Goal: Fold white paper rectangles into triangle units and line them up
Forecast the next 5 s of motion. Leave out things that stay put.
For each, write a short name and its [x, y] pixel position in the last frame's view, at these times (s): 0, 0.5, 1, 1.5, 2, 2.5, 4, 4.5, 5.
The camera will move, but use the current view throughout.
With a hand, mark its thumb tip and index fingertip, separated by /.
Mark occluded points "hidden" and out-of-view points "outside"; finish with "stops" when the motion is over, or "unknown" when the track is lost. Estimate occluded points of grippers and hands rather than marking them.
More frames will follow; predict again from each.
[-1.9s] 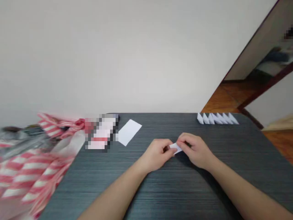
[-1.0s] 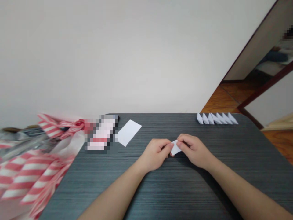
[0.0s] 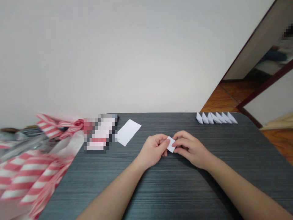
folded white paper piece: [171, 144] [172, 144] [173, 143] [174, 144] [173, 144] [173, 144] [168, 141] stops
left hand: [172, 140]/[172, 146] [172, 141]/[172, 150] [174, 145]/[175, 148] [173, 143]/[173, 149] [172, 142]/[172, 149] [172, 143]/[172, 150] [164, 139]/[164, 150] [164, 140]/[163, 150] [163, 137]/[162, 145]
right hand: [175, 150]/[172, 149] [176, 144]/[176, 147] [177, 141]/[178, 144] [176, 141]/[177, 144] [175, 143]/[177, 146] [175, 142]/[178, 148] [168, 140]/[170, 146] [166, 141]/[169, 150] [169, 140]/[171, 147]

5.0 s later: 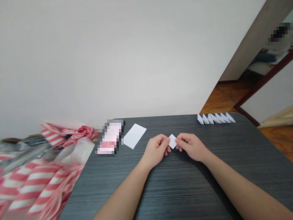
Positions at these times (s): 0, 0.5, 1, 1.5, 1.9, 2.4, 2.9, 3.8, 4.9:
left hand: [170, 139]/[170, 146] [168, 138]/[168, 148] [172, 141]/[171, 148] [170, 138]/[168, 138] [172, 141]/[174, 144] [172, 140]/[173, 146] [173, 139]/[173, 144] [173, 139]/[175, 148] [176, 146]/[178, 149]
right hand: [176, 141]/[178, 148] [176, 140]/[179, 147] [176, 141]/[179, 148] [177, 142]/[179, 147] [175, 147]/[174, 145] [177, 145]/[173, 143] [177, 144]/[172, 144] [177, 142]/[177, 145] [177, 140]/[175, 141]

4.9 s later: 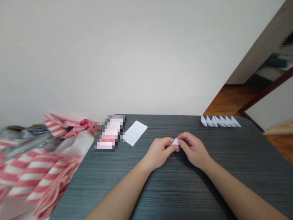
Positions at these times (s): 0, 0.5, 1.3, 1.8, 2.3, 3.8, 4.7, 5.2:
left hand: [178, 147]/[179, 150] [176, 142]/[176, 151] [175, 142]/[174, 151] [175, 142]/[174, 151] [175, 142]/[174, 154] [171, 140]/[169, 150] [175, 143]/[176, 142] [178, 147]/[179, 149]
right hand: [179, 141]/[177, 142] [178, 143]/[177, 144] [177, 144]/[179, 151] [178, 143]/[182, 151] [178, 143]/[182, 151] [180, 142]/[182, 149] [180, 146]/[183, 153] [179, 142]/[181, 149]

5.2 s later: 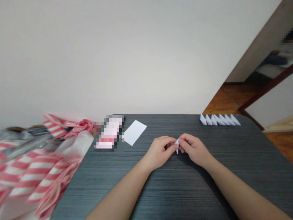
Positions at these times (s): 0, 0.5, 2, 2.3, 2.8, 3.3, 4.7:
right hand: [179, 141]/[180, 148] [178, 142]/[178, 144] [177, 144]/[177, 138] [176, 144]/[177, 149] [176, 145]/[176, 150] [175, 146]/[178, 152] [177, 144]/[179, 151]

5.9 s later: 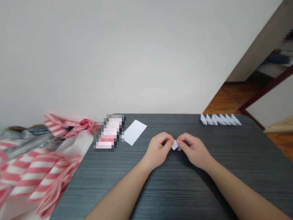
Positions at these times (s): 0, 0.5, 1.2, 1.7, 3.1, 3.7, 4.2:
folded white paper piece: [175, 145] [174, 138] [175, 138] [174, 139] [176, 141] stops
left hand: [173, 140]/[174, 146] [168, 134]/[168, 137] [169, 135]/[168, 137] [169, 135]/[169, 138] [175, 142]/[175, 144] [176, 142]/[175, 138] [176, 143]/[174, 143]
right hand: [178, 141]/[178, 146] [182, 138]/[181, 141] [183, 140]/[179, 139] [180, 141]/[181, 142] [177, 143]/[178, 140] [177, 142]/[179, 147] [177, 144]/[177, 148]

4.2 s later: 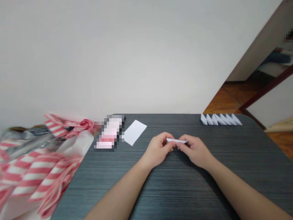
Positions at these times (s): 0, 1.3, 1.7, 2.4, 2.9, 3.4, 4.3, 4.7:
left hand: [176, 143]/[175, 143] [175, 142]/[174, 148] [176, 143]/[174, 149] [174, 140]/[173, 146] [172, 138]/[172, 143] [170, 137]/[172, 144] [175, 141]/[173, 145] [176, 143]/[179, 140]
right hand: [177, 144]/[177, 148] [178, 143]/[179, 149] [178, 144]/[178, 150] [179, 142]/[179, 147] [182, 140]/[182, 147] [182, 138]/[182, 145] [179, 144]/[179, 149] [179, 142]/[181, 148]

